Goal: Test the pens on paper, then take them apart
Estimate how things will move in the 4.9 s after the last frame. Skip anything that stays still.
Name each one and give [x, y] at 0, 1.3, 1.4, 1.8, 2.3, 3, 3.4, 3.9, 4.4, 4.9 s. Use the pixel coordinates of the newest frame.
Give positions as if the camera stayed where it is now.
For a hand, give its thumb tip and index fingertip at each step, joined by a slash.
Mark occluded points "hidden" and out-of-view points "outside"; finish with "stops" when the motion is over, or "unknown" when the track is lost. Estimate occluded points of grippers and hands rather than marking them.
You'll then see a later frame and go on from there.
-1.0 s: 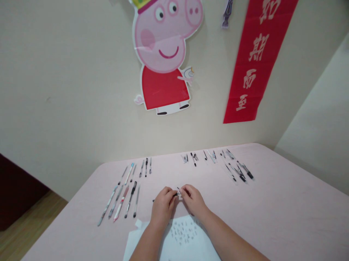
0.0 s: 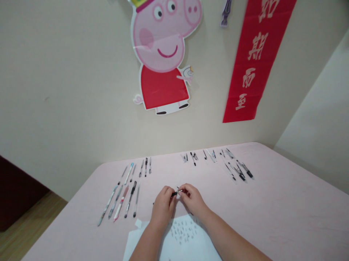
clear pen with black grip: [167, 198] [168, 191] [168, 190] [168, 190] [169, 190] [168, 189] [168, 187] [174, 197] [176, 192] [173, 190]
thin black ink refill: hidden hidden hidden hidden hidden hidden [190, 181] [182, 185] [181, 188] hidden
left hand: [175, 196]/[177, 197] [169, 193]/[174, 188] [168, 193]/[173, 186] [167, 194]/[173, 185] [168, 195]/[174, 185] [167, 194]/[172, 186] [169, 191]/[173, 186] [174, 195]/[174, 186] [168, 193]/[171, 189] [168, 191]/[169, 189]
right hand: [181, 193]/[178, 193] [183, 194]/[177, 194] [183, 193]/[176, 191] [181, 194]/[173, 185] [182, 192]/[177, 180] unknown

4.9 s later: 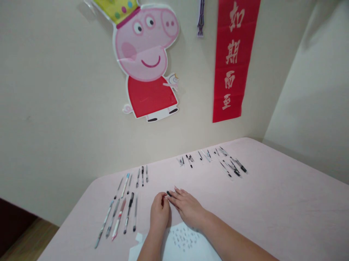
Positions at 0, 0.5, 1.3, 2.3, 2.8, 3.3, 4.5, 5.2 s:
clear pen with black grip: [172, 196] [172, 195] [197, 179] [209, 170] [210, 170] [215, 174] stops
clear pen with black end: [136, 213] [136, 213] [136, 213] [136, 213] [136, 213] [136, 213] hidden [147, 197]
left hand: [167, 198]/[168, 196] [167, 198]/[169, 197] [168, 199]/[169, 197] [168, 199]/[169, 195] [168, 199]/[169, 195] [166, 201]/[170, 201] [143, 200]/[141, 195] [141, 203]/[144, 192]
right hand: [176, 205]/[167, 197] [178, 205]/[168, 196] [205, 188]/[194, 179] [217, 178]/[207, 168] [215, 176]/[207, 168] [176, 213]/[171, 216] [178, 206]/[171, 208] [178, 206]/[171, 208]

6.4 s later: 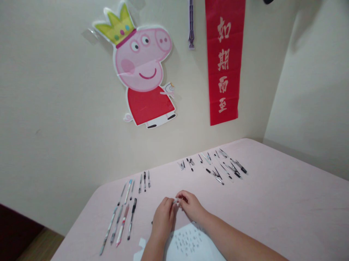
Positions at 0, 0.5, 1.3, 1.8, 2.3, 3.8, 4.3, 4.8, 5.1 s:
clear pen with black end: [167, 209] [167, 212] [167, 210] [164, 204] [161, 204] [164, 199] stops
left hand: [176, 204]/[177, 205] [175, 206]/[177, 206] [173, 206]/[174, 200] [167, 201]/[170, 201] [155, 196]/[159, 194] [162, 198]/[161, 198] stops

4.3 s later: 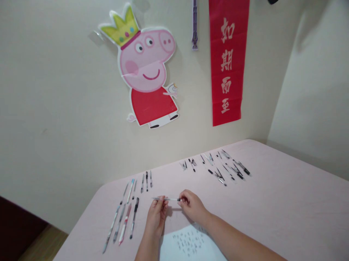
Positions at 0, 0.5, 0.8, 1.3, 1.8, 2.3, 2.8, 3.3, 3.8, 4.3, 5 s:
clear pen with black end: [166, 199] [166, 199] [166, 200] [166, 200] [164, 199] [164, 198] [164, 199] [163, 198] [164, 198] [163, 199] [154, 200]
small black pen end plug: hidden hidden hidden hidden [179, 199] [179, 199] [180, 199] [186, 193] stops
left hand: [164, 198]/[163, 197] [164, 198]/[163, 198] [164, 198]/[163, 198] [164, 196]/[163, 199] [170, 199]/[167, 197] [171, 200]/[168, 195] [168, 198]/[166, 198] [165, 197]/[163, 197] [167, 197]/[165, 197] [168, 197]/[166, 198] [152, 199]/[153, 198]
right hand: [180, 204]/[180, 202] [180, 202]/[180, 204] [180, 198]/[181, 204] [181, 203]/[179, 203] [181, 202]/[180, 202] [181, 202]/[180, 202] [181, 201]/[180, 201] [188, 195]/[186, 196] [189, 196]/[185, 196] [183, 198]/[180, 197] [187, 192]/[185, 194]

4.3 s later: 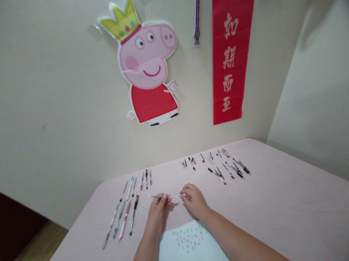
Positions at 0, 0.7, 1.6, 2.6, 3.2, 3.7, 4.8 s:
clear pen with black end: [163, 196] [154, 198] [174, 198] [180, 197] [180, 198] [177, 199] hidden
small black pen end plug: [197, 190] [213, 185] stops
thin black ink refill: hidden [172, 191] [178, 189] [178, 189] [177, 191] [174, 190] [203, 175]
left hand: [167, 195]/[166, 196] [151, 196]/[153, 196] [172, 197]/[175, 197] [177, 201]/[179, 206] stops
right hand: [182, 196]/[179, 195] [187, 190]/[185, 192] [180, 201]/[177, 199] [190, 197]/[189, 195] [186, 199]/[179, 193] [181, 198]/[172, 194] [213, 187]/[205, 176]

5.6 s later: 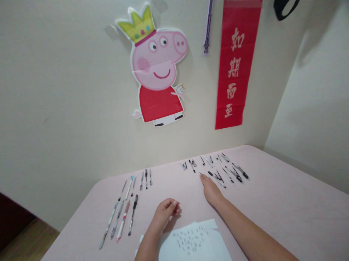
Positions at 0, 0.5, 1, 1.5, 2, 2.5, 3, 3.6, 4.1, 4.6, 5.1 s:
thin black ink refill: [202, 175] [206, 176] [207, 175] [209, 179] stops
gray translucent pen: [151, 177] [151, 177] [151, 177] [151, 177] [151, 177] [151, 177] [151, 177] [159, 182] [172, 189] [181, 199] [180, 200]
left hand: [178, 202]/[179, 206] [178, 201]/[179, 206] [177, 202]/[179, 206] [178, 201]/[179, 206] [175, 198]/[174, 208] [173, 198]/[174, 202] [157, 185]/[156, 183] [157, 192]/[159, 192] [165, 202]/[167, 200] [179, 208]/[178, 200] [179, 204]/[180, 206]
right hand: [209, 186]/[200, 176] [214, 188]/[205, 177] [211, 186]/[205, 177] [191, 194]/[184, 189] [180, 213]/[174, 202] [180, 213]/[173, 202] [180, 212]/[174, 203] [181, 212]/[174, 203] [183, 197]/[179, 191] [187, 185]/[184, 187] [185, 188]/[180, 190]

